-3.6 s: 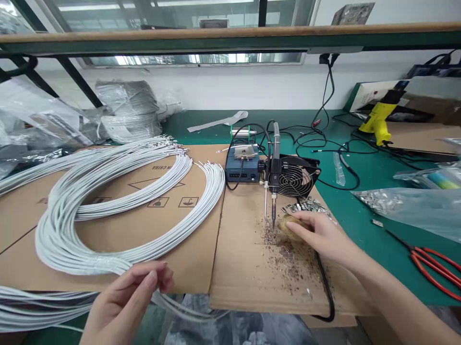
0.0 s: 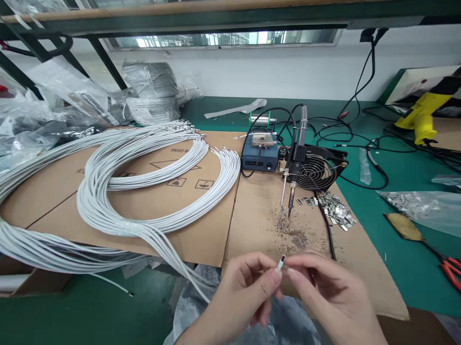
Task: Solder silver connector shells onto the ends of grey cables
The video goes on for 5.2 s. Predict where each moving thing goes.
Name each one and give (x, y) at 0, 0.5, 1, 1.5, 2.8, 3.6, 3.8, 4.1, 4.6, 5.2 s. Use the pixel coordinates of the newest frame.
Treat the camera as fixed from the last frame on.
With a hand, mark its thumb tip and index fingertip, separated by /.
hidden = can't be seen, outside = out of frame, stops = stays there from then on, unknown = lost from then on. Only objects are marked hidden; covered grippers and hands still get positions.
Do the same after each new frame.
grey cable: (277, 271) (281, 273) (279, 278) (279, 278) (286, 288) (280, 277) (256, 308) (257, 316) (272, 291) (276, 293)
left hand: (285, 270)/(279, 289) (291, 275)/(278, 288) (282, 276)/(281, 291) (281, 275)/(283, 293) (297, 292)/(288, 303) (292, 282)/(284, 299) (274, 281)/(275, 300) (271, 283)/(278, 312) (275, 285)/(280, 310) (280, 291)/(274, 322)
right hand: (292, 269)/(286, 268) (292, 271)/(285, 276) (288, 270)/(281, 281) (287, 271)/(277, 280) (283, 287)/(298, 292) (282, 273)/(299, 290) (329, 254)/(343, 280) (277, 276)/(272, 283) (280, 283)/(272, 300) (284, 283)/(278, 288)

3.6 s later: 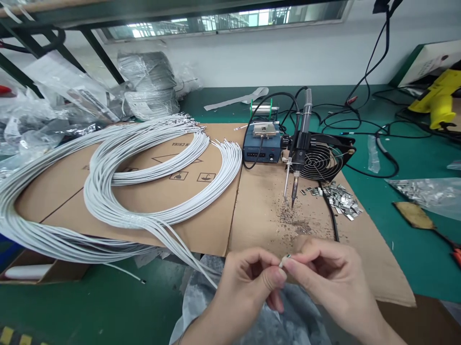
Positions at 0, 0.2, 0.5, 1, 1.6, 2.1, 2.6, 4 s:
grey cable: (281, 265) (257, 294) (258, 302) (273, 278) (277, 281) (278, 269) stops
left hand: (293, 269)/(285, 286) (275, 269)/(277, 287) (272, 271)/(280, 298) (276, 273)/(281, 296) (281, 279)/(276, 307) (280, 273)/(284, 282) (281, 275)/(276, 290) (283, 270)/(276, 287)
right hand: (283, 261)/(300, 277) (331, 242)/(345, 267) (278, 264)/(273, 271) (281, 271)/(273, 287) (285, 271)/(280, 275) (281, 265)/(284, 275) (307, 243)/(316, 262) (277, 263)/(282, 270)

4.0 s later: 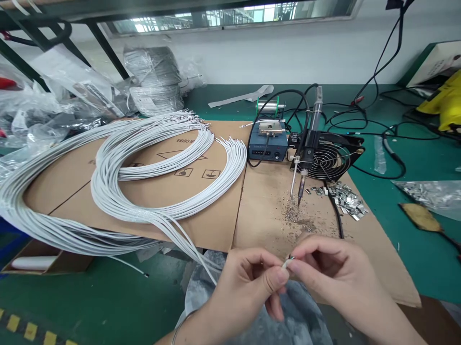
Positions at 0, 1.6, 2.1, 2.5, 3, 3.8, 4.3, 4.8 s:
grey cable: (284, 266) (281, 261) (254, 265) (254, 259) (248, 261) (256, 243) (259, 241) (260, 238)
left hand: (292, 267)/(284, 283) (290, 262)/(283, 276) (273, 231)/(270, 240) (277, 224)/(275, 228) (279, 220)/(277, 225) (290, 207)/(292, 212) (291, 209)/(294, 216) (294, 208)/(294, 216)
right hand: (285, 260)/(290, 267) (288, 258)/(290, 265) (341, 199)/(340, 200) (338, 202)/(340, 203) unknown

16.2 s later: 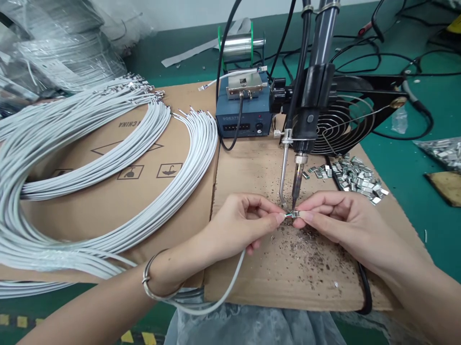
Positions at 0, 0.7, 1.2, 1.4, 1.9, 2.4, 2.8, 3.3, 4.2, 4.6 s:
right hand: (295, 209)/(296, 215) (291, 219)/(293, 215) (293, 213)/(293, 214) (295, 214)/(295, 216) (289, 226)/(293, 219) (292, 214)/(294, 217) (294, 215)/(296, 217) (287, 221)/(291, 218) (295, 215)/(296, 216) (293, 214)/(293, 216)

